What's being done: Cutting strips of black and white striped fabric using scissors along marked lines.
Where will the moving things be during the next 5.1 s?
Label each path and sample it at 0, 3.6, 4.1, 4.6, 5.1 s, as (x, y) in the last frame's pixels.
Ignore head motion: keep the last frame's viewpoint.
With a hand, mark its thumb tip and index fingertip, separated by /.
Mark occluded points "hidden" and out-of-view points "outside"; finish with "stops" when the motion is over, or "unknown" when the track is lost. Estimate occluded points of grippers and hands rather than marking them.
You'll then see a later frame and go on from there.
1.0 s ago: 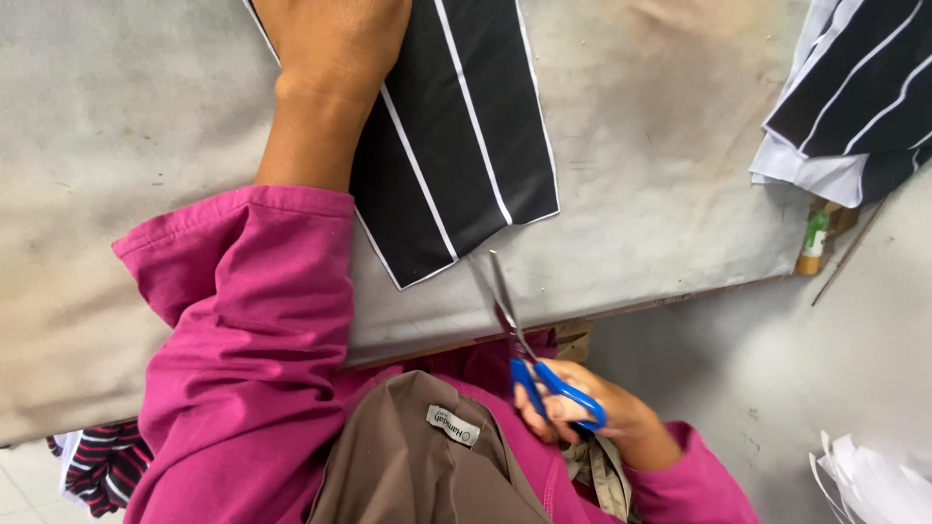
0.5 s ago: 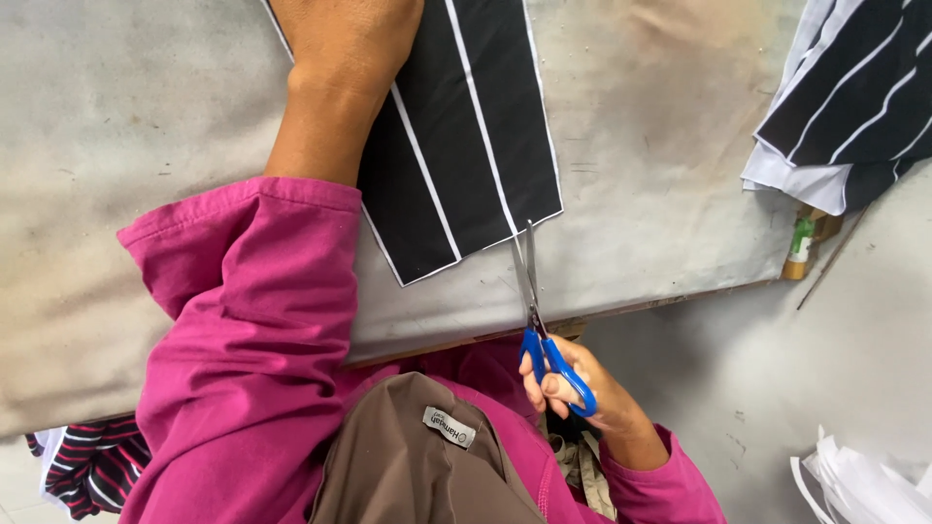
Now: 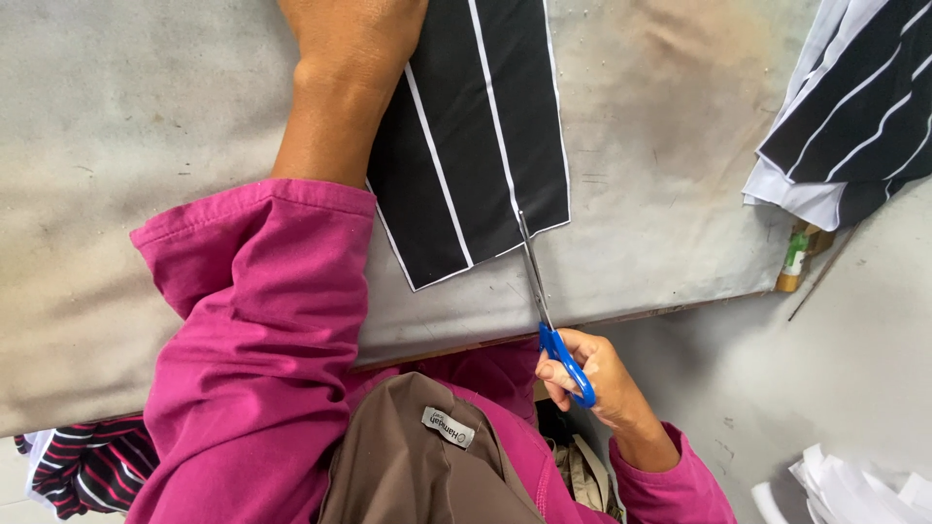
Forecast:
blue-handled scissors: (548, 323) (516, 192) (509, 168) (502, 144) (492, 118)
right hand: (538, 370)/(551, 374) (510, 244)/(520, 263) (500, 220)/(511, 245) (490, 196)/(503, 223) (477, 171)/(495, 203)

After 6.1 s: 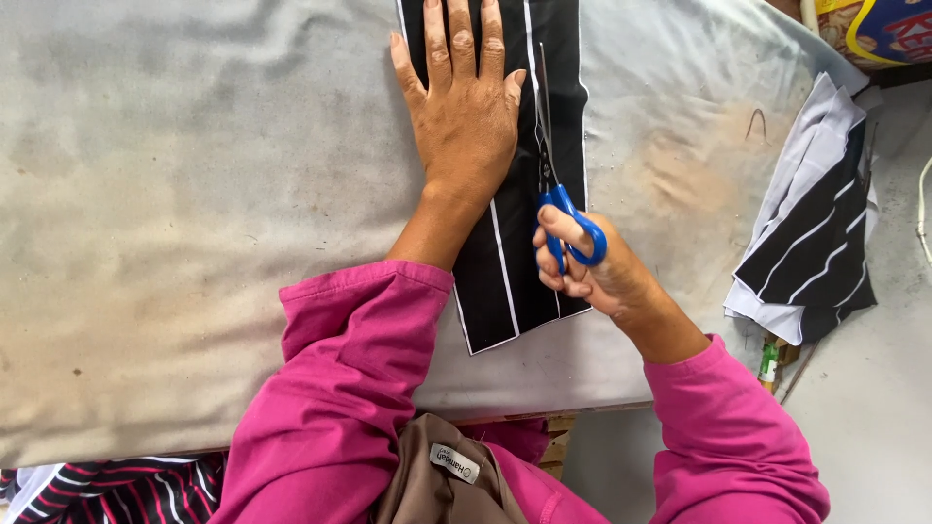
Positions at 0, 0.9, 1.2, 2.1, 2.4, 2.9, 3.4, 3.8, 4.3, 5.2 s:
blue-handled scissors: (550, 180) (547, 131) (544, 123) (537, 64) (633, 31) (771, 165) (778, 161) (756, 146) (750, 136) (762, 230)
long black fabric panel with white stripes: (517, 160) (517, 160) (517, 160) (517, 160) (517, 160) (517, 160) (517, 160) (517, 160) (490, 177) (604, 413)
narrow black fabric strip: hidden hidden hidden hidden (554, 183) (582, 174) hidden hidden hidden hidden
left hand: (520, 68)/outside (521, 72)/outside (521, 72)/outside (521, 75)/outside (518, 75)/outside (550, 137)/(549, 129) outside (461, 2)/outside (509, 33)/outside (688, 462)/(667, 461)
right hand: (542, 212)/(540, 242) (536, 159)/(534, 198) (530, 153)/(539, 190) (520, 94)/(534, 136) (657, 62)/(583, 96) (729, 167)/(684, 172) (744, 155)/(696, 163) (708, 156)/(682, 141) (706, 143)/(673, 135) (722, 225)/(697, 232)

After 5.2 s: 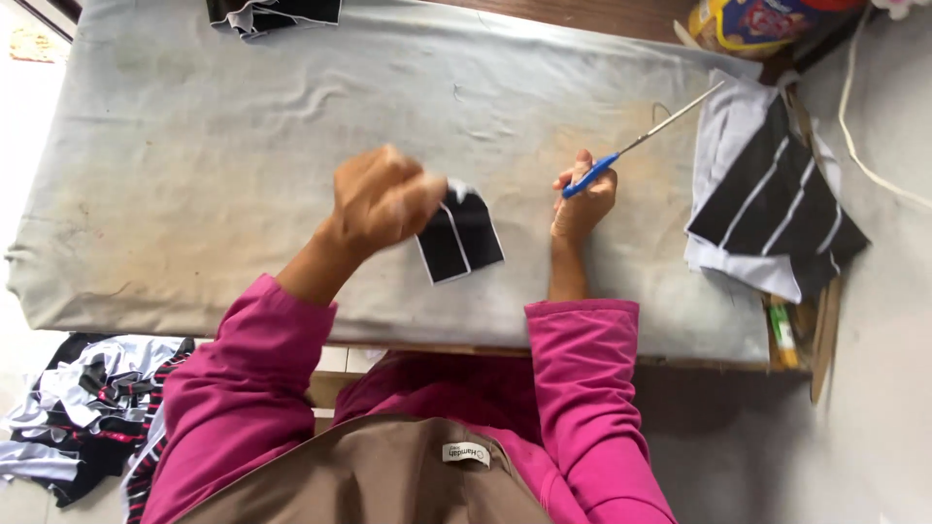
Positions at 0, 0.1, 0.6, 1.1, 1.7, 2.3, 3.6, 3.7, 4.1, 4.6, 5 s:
blue-handled scissors: (622, 151) (636, 194) (638, 239) (639, 232) (632, 225) (491, 397) (465, 348) (465, 344) (465, 344) (466, 331) (471, 317)
long black fabric panel with white stripes: (456, 230) (459, 270) (479, 235) (479, 211) stops
left hand: (444, 186)/(438, 193) (441, 270)/(452, 266) (530, 133)/(525, 137) unknown
right hand: (586, 152)/(582, 168) (596, 196)/(594, 209) (605, 251)/(601, 258) (596, 250)/(606, 251) (596, 248)/(617, 241) (501, 439)/(477, 441) (455, 376)/(450, 392) (455, 370)/(450, 388) (455, 372)/(451, 389) (455, 356)/(452, 376) (458, 337)/(457, 359)

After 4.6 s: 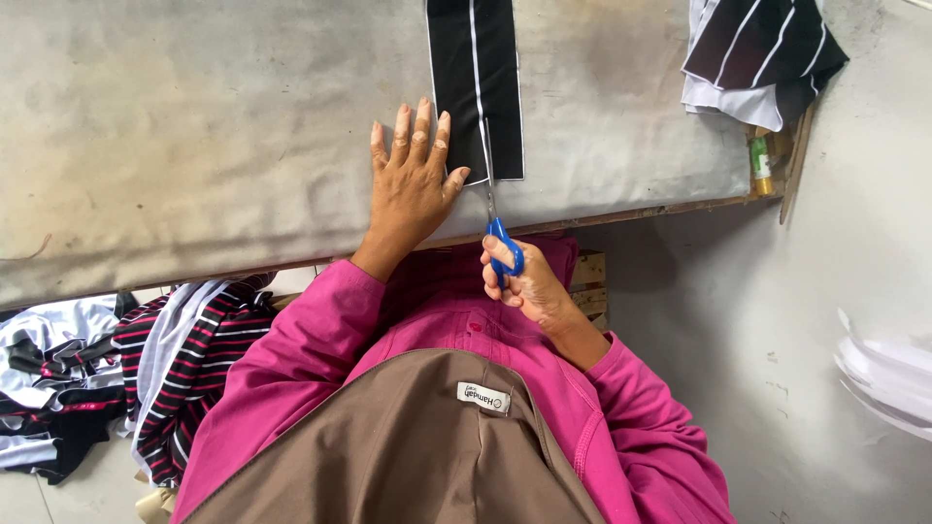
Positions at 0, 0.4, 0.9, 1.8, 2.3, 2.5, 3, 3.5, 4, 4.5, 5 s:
blue-handled scissors: (492, 211) (492, 196) (490, 176) (482, 128) (479, 111) (483, 126) (506, 210) (494, 125) (551, 217) (516, 229) (497, 190)
long black fabric panel with white stripes: (476, 76) (476, 76) (476, 76) (476, 76) (476, 76) (476, 76) (476, 76) (468, 54) (475, 109) (479, 94) (479, 94)
left hand: (467, 168)/(447, 116) (466, 169)/(446, 116) (466, 170)/(445, 116) (465, 172)/(446, 117) (465, 172)/(445, 116) (466, 171)/(446, 116) (470, 199)/(470, 172) (466, 199)/(466, 195) (484, 238)/(479, 233) (438, 7)/outside (438, 5)/outside
right hand: (487, 239)/(485, 260) (484, 220)/(482, 243) (481, 197)/(482, 223) (472, 146)/(472, 181) (469, 127)/(470, 164) (478, 144)/(475, 178) (513, 233)/(499, 261) (510, 174)/(520, 166) (533, 260)/(546, 255) (522, 260)/(509, 283) (502, 221)/(491, 239)

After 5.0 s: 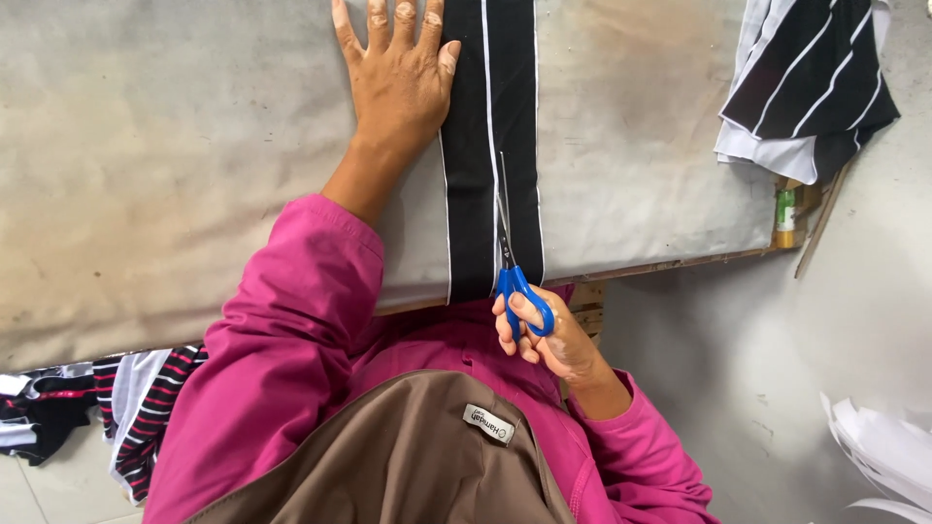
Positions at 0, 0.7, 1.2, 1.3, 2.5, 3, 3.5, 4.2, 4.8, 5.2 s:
blue-handled scissors: (507, 259) (490, 253) (477, 230) (479, 218) (441, 146) (417, 116) (375, 81) (270, 20) (507, 223) hidden
long black fabric panel with white stripes: (491, 143) (491, 143) (491, 143) (491, 143) (491, 143) (491, 143) (491, 143) (491, 143) (490, 172) outside
left hand: (453, 42)/outside (458, 40)/outside (459, 38)/outside (459, 39)/outside (459, 40)/outside (459, 40)/outside (458, 39)/outside (458, 40)/outside (499, 91)/(502, 85) outside
right hand: (511, 298)/(496, 312) (499, 292)/(496, 310) (492, 271)/(492, 290) (500, 261)/(488, 282) (496, 191)/(481, 221) (492, 167)/(480, 199) (488, 136)/(474, 174) (471, 93)/(471, 133) (606, 135)/(611, 147) (603, 131)/(607, 152)

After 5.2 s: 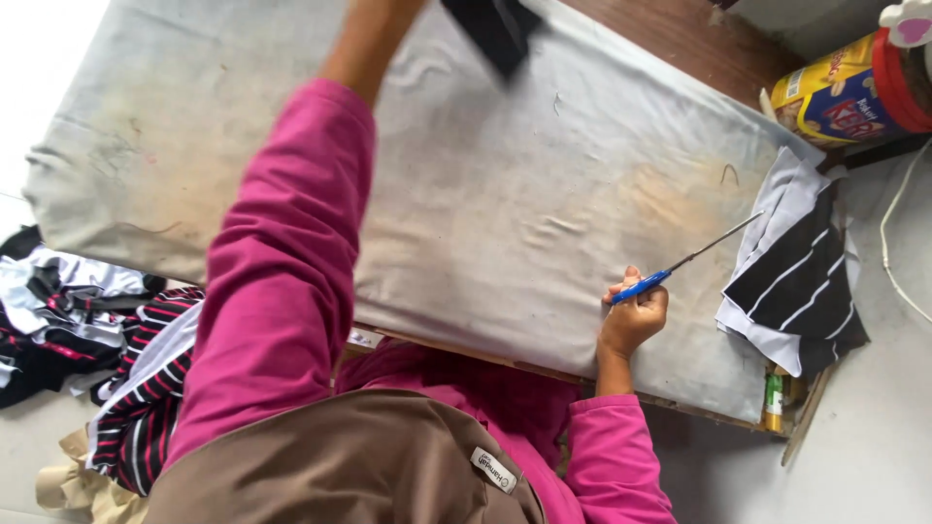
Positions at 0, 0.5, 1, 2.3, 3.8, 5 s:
blue-handled scissors: (673, 268) (710, 274) (764, 306) stops
long black fabric panel with white stripes: (492, 29) outside stops
wide black fabric piece with white stripes: (794, 284) (794, 284) (810, 284) (666, 227) (589, 254) (586, 254)
left hand: (471, 26)/(466, 36) (533, 250)/(541, 216) (541, 253)/(547, 217) (524, 252)/(539, 214) (540, 182)/(527, 185) (546, 160)/(539, 166)
right hand: (632, 269)/(632, 286) (670, 285)/(675, 285) (754, 313)/(760, 307) (606, 270)/(594, 260) (665, 284)/(665, 286) (666, 285)/(666, 284)

